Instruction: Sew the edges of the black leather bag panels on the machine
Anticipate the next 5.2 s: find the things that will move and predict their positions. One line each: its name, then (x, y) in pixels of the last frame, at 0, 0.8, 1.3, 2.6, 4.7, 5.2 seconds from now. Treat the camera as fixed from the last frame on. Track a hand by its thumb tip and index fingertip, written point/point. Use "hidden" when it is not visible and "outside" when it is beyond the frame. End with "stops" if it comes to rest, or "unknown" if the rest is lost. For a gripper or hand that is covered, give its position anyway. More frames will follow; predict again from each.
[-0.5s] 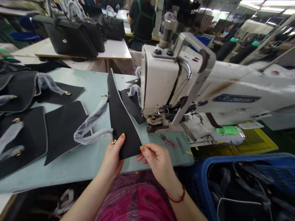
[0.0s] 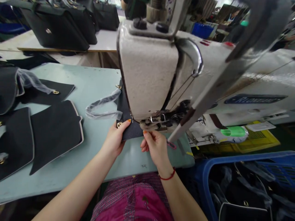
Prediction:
black leather panel with wrapped handle: (125, 114) (127, 118) (126, 121) (117, 113) (109, 140) (109, 140)
pink thread snips: (171, 145) (171, 145) (171, 145) (171, 145) (133, 123) (171, 153)
left hand: (132, 120)/(130, 118) (134, 128)/(134, 126) (134, 128)/(134, 130) (133, 129)/(134, 132) (112, 102)/(110, 105) unknown
right hand: (144, 129)/(143, 143) (146, 129)/(144, 140) (142, 132)/(136, 143) (141, 129)/(138, 143) (135, 128)/(137, 130) (169, 157)/(168, 153)

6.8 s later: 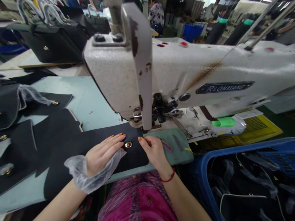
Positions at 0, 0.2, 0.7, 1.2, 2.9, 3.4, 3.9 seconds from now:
black leather panel with wrapped handle: (97, 150) (98, 147) (97, 142) (96, 144) (89, 143) (95, 142) (103, 135)
left hand: (115, 152)/(124, 144) (116, 148)/(124, 140) (117, 140)/(121, 134) (120, 137)/(120, 127) unknown
right hand: (139, 137)/(147, 149) (139, 135)/(146, 145) (140, 140)/(145, 151) (139, 146)/(138, 155) (141, 143)/(143, 156) (138, 134)/(141, 146) (137, 127)/(139, 141)

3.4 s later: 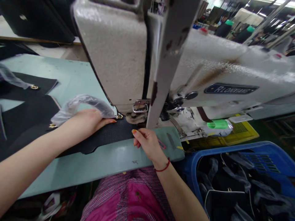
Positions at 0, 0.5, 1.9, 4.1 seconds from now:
black leather panel with wrapped handle: (83, 136) (93, 129) (96, 126) (104, 157)
right hand: (133, 130)/(135, 143) (132, 123)/(133, 138) (134, 148)/(131, 155) (127, 127)/(131, 140)

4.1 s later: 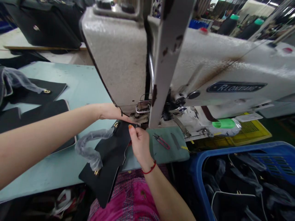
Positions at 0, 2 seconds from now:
black leather panel with wrapped handle: (110, 157) (134, 174)
left hand: (137, 109)/(138, 107) (132, 146)/(130, 145)
right hand: (131, 127)/(135, 140) (141, 159)/(143, 170)

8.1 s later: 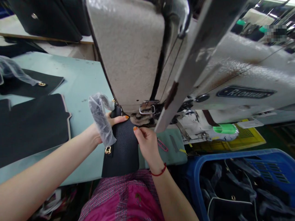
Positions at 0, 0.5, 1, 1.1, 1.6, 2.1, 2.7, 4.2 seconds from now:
black leather panel with wrapped handle: (124, 140) (124, 134) (124, 131) (124, 131) (126, 130) (128, 132) (130, 134) (123, 128)
right hand: (135, 128)/(142, 140) (134, 132)/(138, 144) (135, 128)/(142, 141) (135, 128)/(141, 140) (135, 130)/(138, 141) (145, 127)/(148, 133) (146, 126)/(149, 132) (138, 138)/(133, 141)

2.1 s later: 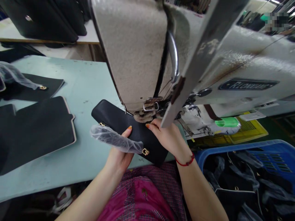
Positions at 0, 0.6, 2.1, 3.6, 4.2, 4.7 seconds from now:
black leather panel with wrapped handle: (131, 130) (133, 132) (127, 126) (126, 129) stops
left hand: (132, 129)/(135, 123) (134, 131)/(136, 124) (124, 112)/(122, 108) (135, 141)/(132, 141) (135, 140)/(132, 147) (137, 139)/(137, 143)
right hand: (148, 124)/(151, 130) (148, 123)/(152, 130) (141, 136)/(137, 139) (144, 145)/(141, 156) (142, 143)/(141, 156) (144, 141)/(140, 152)

